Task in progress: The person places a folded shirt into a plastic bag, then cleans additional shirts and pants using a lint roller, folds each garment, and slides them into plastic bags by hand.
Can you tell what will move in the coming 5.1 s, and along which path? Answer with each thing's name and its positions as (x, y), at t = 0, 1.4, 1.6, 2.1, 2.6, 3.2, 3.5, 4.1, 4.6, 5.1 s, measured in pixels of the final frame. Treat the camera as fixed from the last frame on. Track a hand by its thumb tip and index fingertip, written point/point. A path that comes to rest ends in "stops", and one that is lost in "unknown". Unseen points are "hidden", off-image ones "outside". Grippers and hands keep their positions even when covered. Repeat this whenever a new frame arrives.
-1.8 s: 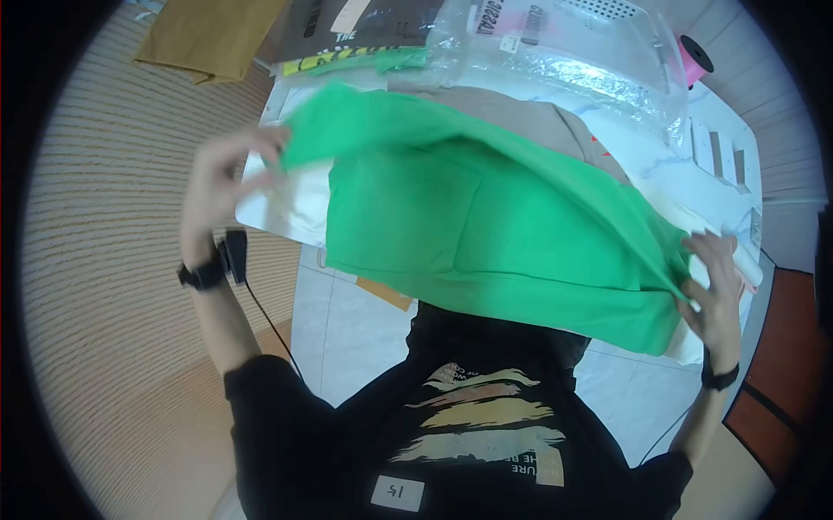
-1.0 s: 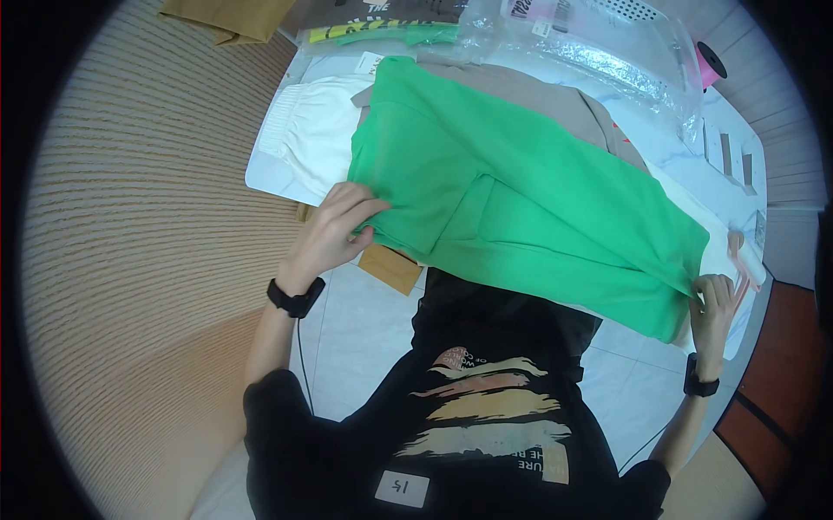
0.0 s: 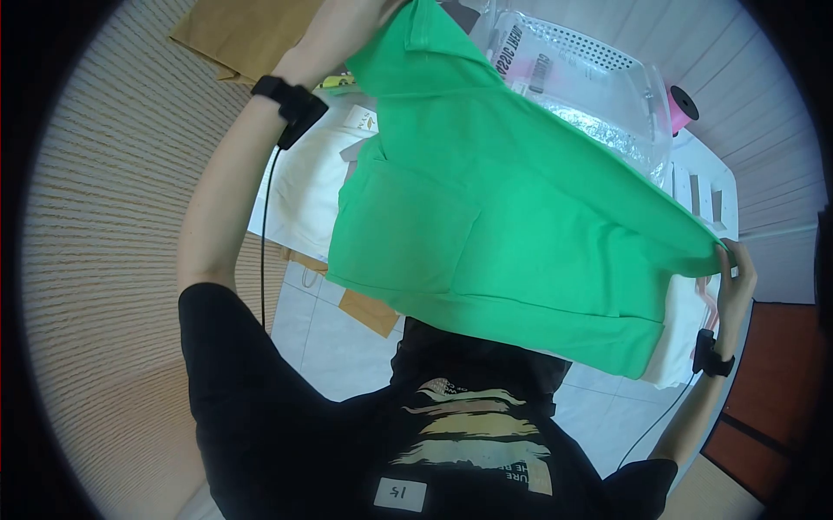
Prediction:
green printed T-shirt: (508, 214) (450, 231) (452, 229) (414, 219) (422, 224) (424, 222) (458, 229) (475, 238) (475, 241) (488, 236)
left hand: outside (334, 159)/(331, 166) (348, 192)/(335, 199) (331, 218)/(324, 221) (327, 201)/(316, 203) (324, 170)/(319, 166) (392, 127)/(374, 139) (398, 101)/(392, 120) (380, 123)/(375, 130) (385, 142)/(365, 147)
right hand: (723, 250)/(723, 244) (434, 152)/(442, 149) (402, 115)/(408, 107) (408, 98)/(409, 90) (397, 107)/(403, 92) (374, 82)/(365, 67) (492, 175)/(484, 156) (496, 197)/(486, 183) (473, 215)/(464, 203) (518, 198)/(514, 184)

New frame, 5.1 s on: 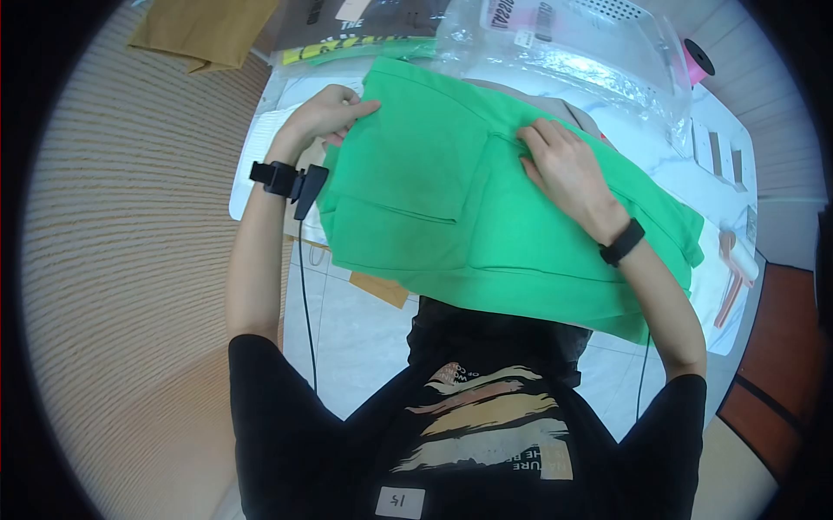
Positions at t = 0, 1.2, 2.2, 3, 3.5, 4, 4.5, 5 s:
green printed T-shirt: (505, 201) (498, 202) (553, 217) (549, 227) (559, 229) (582, 230) (568, 230) (558, 230)
left hand: (378, 106)/(356, 114) (346, 162)/(344, 164) (377, 75)/(395, 59) (470, 139)/(481, 121) (520, 262)/(528, 250) (580, 179)/(592, 172) (553, 191)/(567, 186) (433, 81)/(446, 71)
right hand: (534, 156)/(529, 141) (489, 220)/(483, 209) (700, 249)/(701, 231) (687, 297)/(694, 283) (686, 301)/(695, 295) (665, 276)/(675, 261) (666, 262)/(670, 256) (688, 243)/(692, 233)

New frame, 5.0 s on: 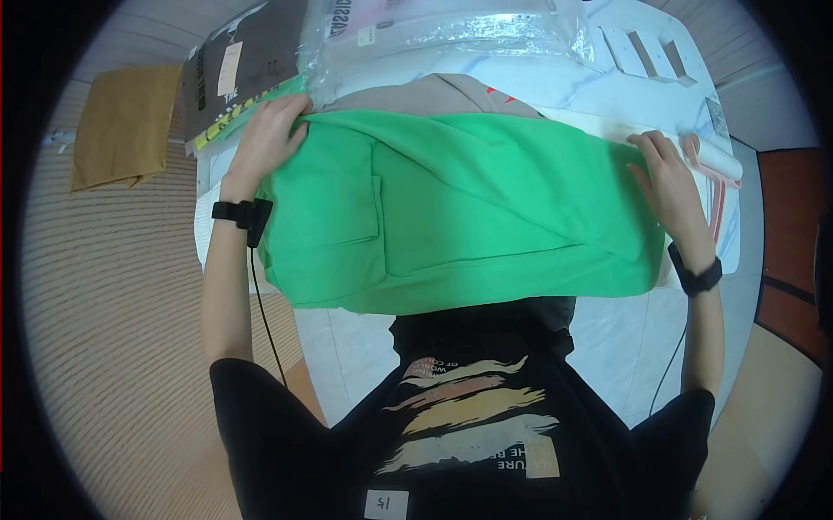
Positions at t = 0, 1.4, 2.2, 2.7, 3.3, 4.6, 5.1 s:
green printed T-shirt: (462, 212) (496, 209) (459, 211) (450, 208) (456, 208) (447, 205) (443, 203)
left hand: (300, 122)/(307, 107) (506, 190)/(510, 177) (362, 133)/(362, 109) (346, 112)/(341, 107) (364, 109)/(357, 104) (491, 165)/(493, 146) (400, 120)/(413, 98)
right hand: (634, 167)/(634, 153) (650, 120)/(655, 102) (589, 159)/(579, 139) (640, 163)/(631, 149) (631, 187)/(636, 164) (578, 158)/(570, 137) (599, 165)/(593, 152)

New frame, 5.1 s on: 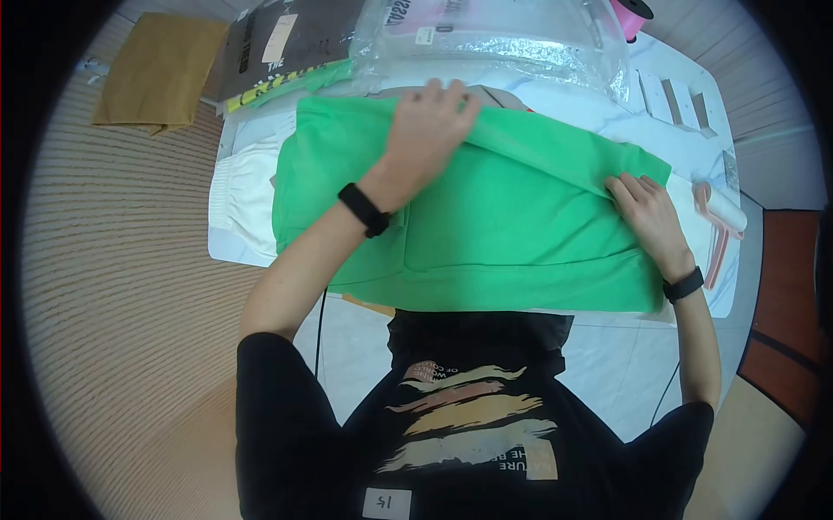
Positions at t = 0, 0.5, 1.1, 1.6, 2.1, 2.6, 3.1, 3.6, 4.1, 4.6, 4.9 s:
green printed T-shirt: (471, 208) (453, 207) (437, 216) (444, 219) (381, 240) (404, 223) (439, 218) (438, 217) (481, 222) (509, 220) (516, 220)
left hand: (444, 122)/(461, 104) (336, 225)/(333, 198) (295, 274)/(297, 267) (299, 256)/(285, 268) (228, 256)/(218, 242) (271, 240)/(267, 231) (294, 115)/(289, 128) (300, 129)/(295, 130) (359, 199)/(387, 154) (457, 268)/(456, 255) (455, 266)/(450, 257)
right hand: (619, 197)/(616, 185) (645, 210)/(632, 185) (666, 212)/(656, 191) (366, 301)/(354, 233) (325, 247)/(318, 237) (368, 326)/(355, 317) (449, 217)/(437, 210) (478, 206)/(468, 193) (623, 207)/(621, 196) (649, 259)/(653, 245) (666, 256)/(673, 246)

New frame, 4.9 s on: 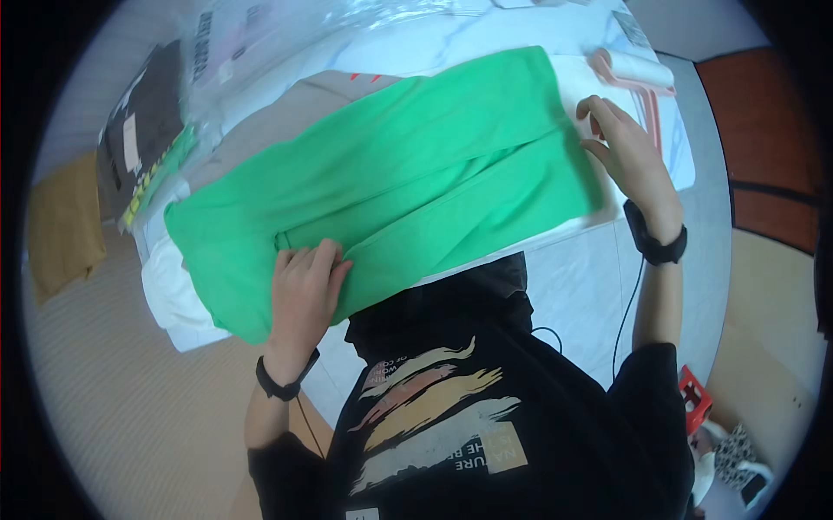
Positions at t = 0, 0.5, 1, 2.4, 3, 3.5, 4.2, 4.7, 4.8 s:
green printed T-shirt: (384, 192) (408, 187) (410, 178) (326, 226) (320, 223) (296, 240) (241, 267) (245, 266) (238, 273)
left hand: (344, 270)/(332, 265) (421, 283)/(433, 254) (535, 63)/(530, 43) (389, 315)/(404, 312) (331, 147)/(335, 101) (261, 118)/(277, 101) (238, 354)/(236, 347) (227, 345)/(229, 343) (225, 352)/(229, 352)
right hand: (580, 149)/(583, 134) (587, 201)/(605, 204) (587, 203)/(607, 193) (389, 95)/(401, 80) (395, 115)/(392, 63) (427, 276)/(414, 212) (171, 209)/(163, 204) (177, 228)/(171, 225) (168, 227)/(162, 224)

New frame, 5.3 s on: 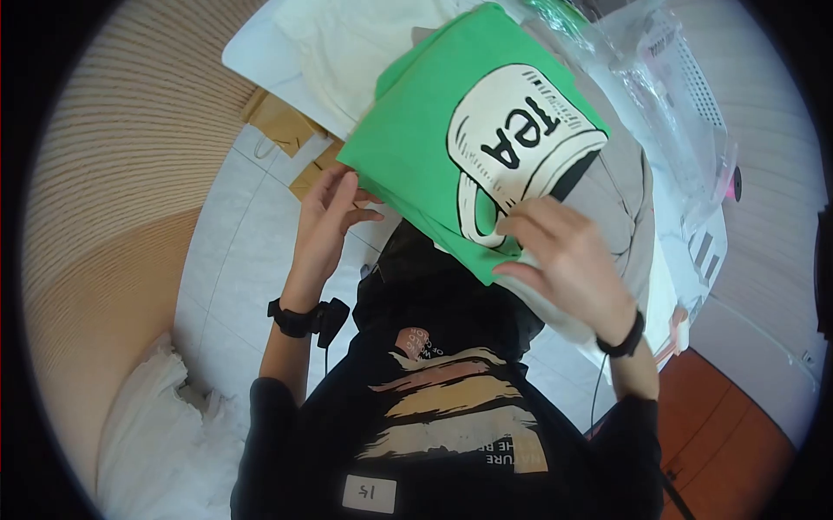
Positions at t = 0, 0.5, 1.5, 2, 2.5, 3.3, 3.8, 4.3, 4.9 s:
green printed T-shirt: (475, 140) (477, 143) (547, 147) (688, 323) (646, 404) (600, 273) stops
left hand: (359, 174)/(363, 167) (371, 165)/(365, 155) (502, 147)/(501, 68) (639, 206)/(728, 134) (544, 347)/(572, 316) (615, 229)/(624, 194) (600, 181)/(621, 189) (652, 174)/(653, 162) (527, 244)/(515, 243)
right hand: (511, 268)/(512, 234) (487, 285)/(507, 273) (564, 181)/(594, 136) (712, 412)/(739, 384) (671, 467)/(710, 455) (649, 309)/(668, 289) (654, 270)/(663, 261) (661, 295)/(666, 291) (613, 361)/(610, 362)

